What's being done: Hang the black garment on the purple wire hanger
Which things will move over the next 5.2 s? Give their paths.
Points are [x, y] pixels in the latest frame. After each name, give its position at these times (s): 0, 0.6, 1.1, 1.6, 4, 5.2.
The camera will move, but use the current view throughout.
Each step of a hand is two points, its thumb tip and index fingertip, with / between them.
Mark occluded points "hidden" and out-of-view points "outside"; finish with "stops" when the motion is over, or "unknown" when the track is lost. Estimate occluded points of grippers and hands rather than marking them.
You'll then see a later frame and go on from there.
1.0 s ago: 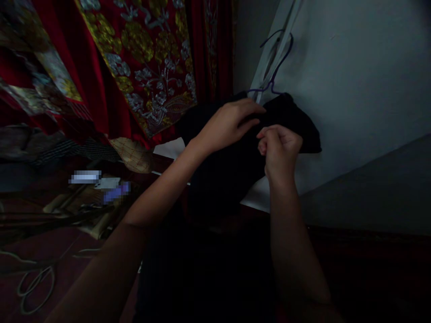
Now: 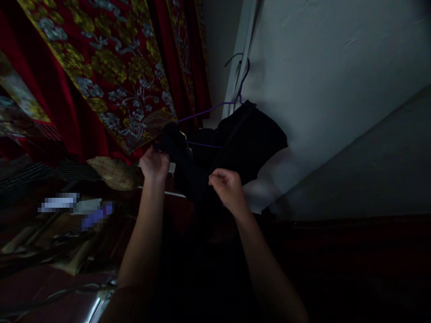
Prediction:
black short-sleeved garment: [215, 163] [218, 198] [203, 229] [213, 190] [231, 180] [198, 185]
purple wire hanger: [226, 112] [226, 112] [226, 112] [226, 112] [226, 112] [189, 138]
right hand: [212, 178]/[213, 185] [232, 198]/[228, 208] [202, 206]/[199, 208] unknown

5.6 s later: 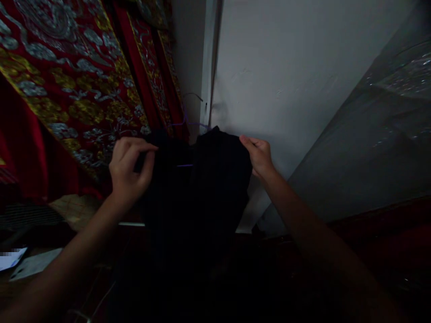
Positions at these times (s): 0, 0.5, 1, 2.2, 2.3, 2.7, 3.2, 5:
black short-sleeved garment: [195, 197] [208, 200] [205, 200] [208, 197] [208, 195] [206, 201] [206, 203] [177, 232]
purple wire hanger: [187, 130] [205, 138] stops
left hand: [154, 154]/[158, 149] [201, 206]/[200, 204] [207, 222]/[214, 218] [201, 171]/[184, 168] [204, 160]/[188, 156] [211, 165]/[197, 158] [206, 169]/[195, 162] [163, 189]/[164, 191]
right hand: [238, 135]/[240, 147] [260, 150]/[258, 159] [214, 232]/[216, 226] [203, 221]/[204, 227] [204, 222]/[204, 228] [219, 190]/[219, 176] [208, 162]/[207, 168] [201, 209]/[196, 209]

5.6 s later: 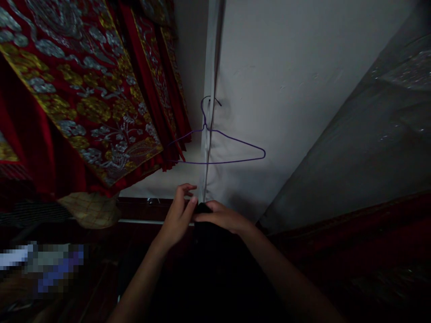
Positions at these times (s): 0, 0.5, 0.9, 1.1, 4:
black short-sleeved garment: [209, 247] [225, 227] [207, 220] [208, 221] [209, 193]
left hand: [195, 198]/[200, 194] [196, 222]/[191, 228] [185, 212]/[186, 216] [174, 206]/[171, 213] [169, 132]/[165, 139]
right hand: [192, 218]/[195, 218] [226, 176]/[222, 172] [225, 168]/[220, 166] [232, 175]/[227, 171] [261, 157]/[248, 159]

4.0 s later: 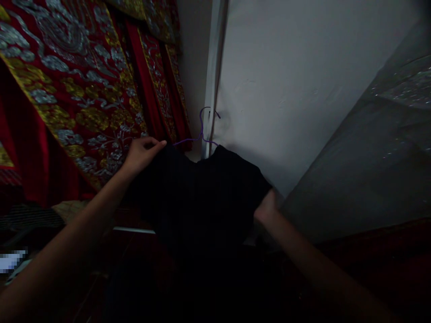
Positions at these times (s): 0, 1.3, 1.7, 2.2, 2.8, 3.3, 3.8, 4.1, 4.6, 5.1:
black short-sleeved garment: [205, 206] [164, 269] [166, 255] [204, 216] [195, 214] [187, 219] [197, 219] [202, 217] [216, 219] [213, 219]
purple wire hanger: [201, 141] [177, 206] [154, 198] [225, 152] [210, 146] [217, 147] stops
left hand: [167, 143]/[163, 149] [206, 184]/[217, 203] [182, 180]/[192, 196] [151, 207]/[165, 211] [154, 237]/[156, 229] [155, 281]/[155, 270] unknown
right hand: [260, 170]/[246, 172] [194, 219]/[206, 186] [215, 200]/[217, 211] [281, 174]/[275, 177] [270, 169]/[262, 172] [213, 243]/[209, 242] [220, 240]/[218, 254] [222, 245]/[221, 259] [206, 250]/[205, 267] [219, 181]/[215, 192]

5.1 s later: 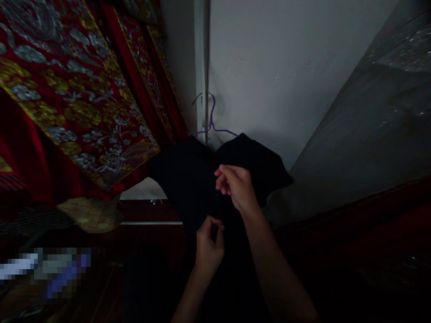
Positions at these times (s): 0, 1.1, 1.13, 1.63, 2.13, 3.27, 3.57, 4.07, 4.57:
black short-sleeved garment: [215, 202] [214, 196] [214, 195] [204, 187] [212, 189] [220, 194] [212, 202] [199, 246] [194, 258]
left hand: [221, 225]/[221, 229] [216, 156]/[217, 159] [216, 155]/[217, 159] [148, 132]/[150, 140] [190, 159]/[171, 145] [162, 184]/[167, 181] [189, 189]/[185, 195] [201, 212]/[199, 217] [198, 222]/[200, 227]
right hand: [218, 165]/[215, 176] [220, 151]/[219, 166] [220, 152]/[219, 167] [214, 182]/[218, 194] [215, 212]/[221, 228] [213, 220]/[213, 233] [209, 225]/[211, 239] [203, 229]/[202, 220] [192, 257]/[183, 225]

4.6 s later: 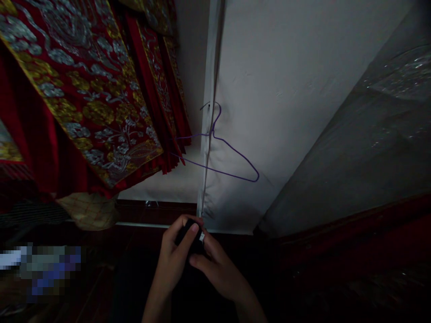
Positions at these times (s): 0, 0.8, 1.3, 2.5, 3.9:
black short-sleeved garment: [192, 260] [202, 258] [217, 242] [224, 229] [217, 225]
purple wire hanger: [212, 151] [212, 151] [212, 151] [233, 151] [229, 152]
left hand: [197, 224]/[199, 230] [197, 224]/[202, 211] [189, 238]/[187, 243] [176, 197]/[173, 199] [174, 172]/[176, 164]
right hand: [190, 259]/[183, 227] [206, 218]/[199, 217] [223, 183]/[216, 183] [247, 177]/[240, 174] [242, 179]/[237, 181]

